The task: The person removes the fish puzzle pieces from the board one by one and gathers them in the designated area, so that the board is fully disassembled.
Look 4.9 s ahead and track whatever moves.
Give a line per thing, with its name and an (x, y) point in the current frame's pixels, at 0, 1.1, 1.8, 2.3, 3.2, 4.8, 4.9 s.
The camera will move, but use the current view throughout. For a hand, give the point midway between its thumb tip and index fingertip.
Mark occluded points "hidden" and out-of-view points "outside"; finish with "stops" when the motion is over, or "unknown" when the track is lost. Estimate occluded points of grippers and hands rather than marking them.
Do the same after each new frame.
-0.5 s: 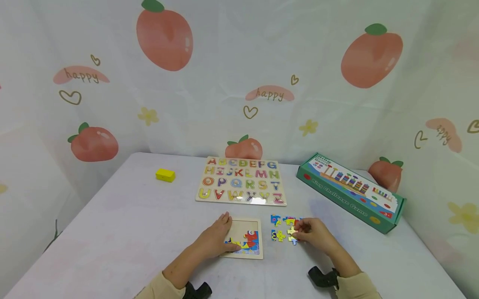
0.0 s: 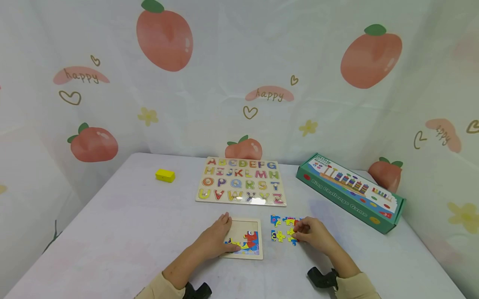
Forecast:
red and blue jigsaw piece with fish eye: (251, 237) (251, 237) (251, 236) (251, 237) (276, 234) (307, 237) (307, 236)
right hand: (293, 236) (262, 231) (247, 239) (249, 235) (273, 231) (308, 236) (308, 236)

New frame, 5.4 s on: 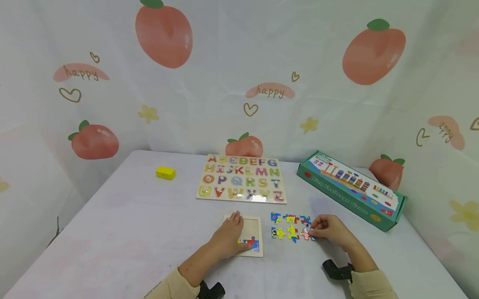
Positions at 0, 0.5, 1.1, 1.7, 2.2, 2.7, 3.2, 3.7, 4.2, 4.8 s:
right hand: (309, 233) (309, 234) (309, 233) (284, 227) (246, 226) (227, 239) (227, 245) (230, 244) (229, 245) (229, 241)

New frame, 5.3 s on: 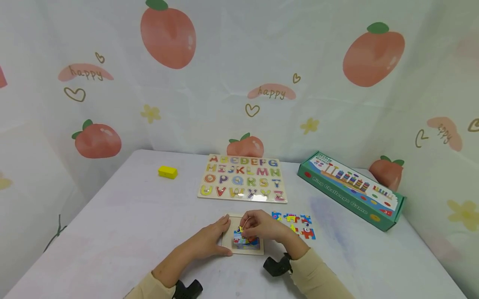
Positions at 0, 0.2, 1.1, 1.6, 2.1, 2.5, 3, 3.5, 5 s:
light blue corner jigsaw piece with pink spot: (239, 237) (253, 235) (278, 250) stops
right hand: (238, 233) (252, 233) (276, 245) (277, 251) (278, 250) (277, 248) (277, 249) (277, 248) (242, 244)

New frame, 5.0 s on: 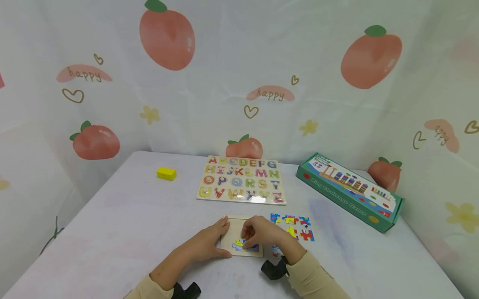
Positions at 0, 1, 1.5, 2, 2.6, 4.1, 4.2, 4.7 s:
yellow and light blue edge jigsaw piece: (239, 245) (240, 245) (241, 244) (241, 244) (245, 242) (291, 246) (292, 247) (294, 251)
right hand: (241, 245) (240, 247) (240, 246) (241, 246) (246, 241) (293, 245) (294, 246) (297, 250)

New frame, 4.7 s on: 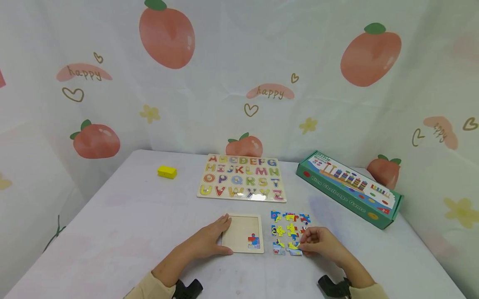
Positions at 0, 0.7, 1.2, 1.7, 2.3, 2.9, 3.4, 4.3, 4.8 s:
right hand: (298, 247) (298, 248) (297, 250) (297, 248) (280, 238) (260, 237) (250, 237) (251, 242) (249, 238)

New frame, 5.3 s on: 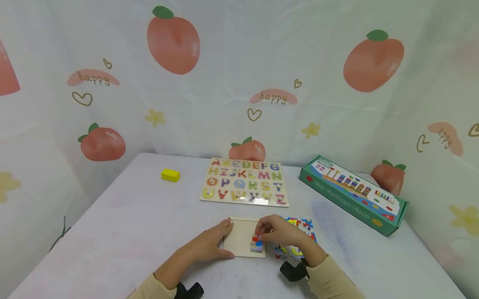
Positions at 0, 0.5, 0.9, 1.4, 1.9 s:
red and blue corner jigsaw piece: (257, 245) (278, 245) (297, 247) (314, 251) hidden
right hand: (255, 240) (274, 240) (294, 245) (312, 247) unknown

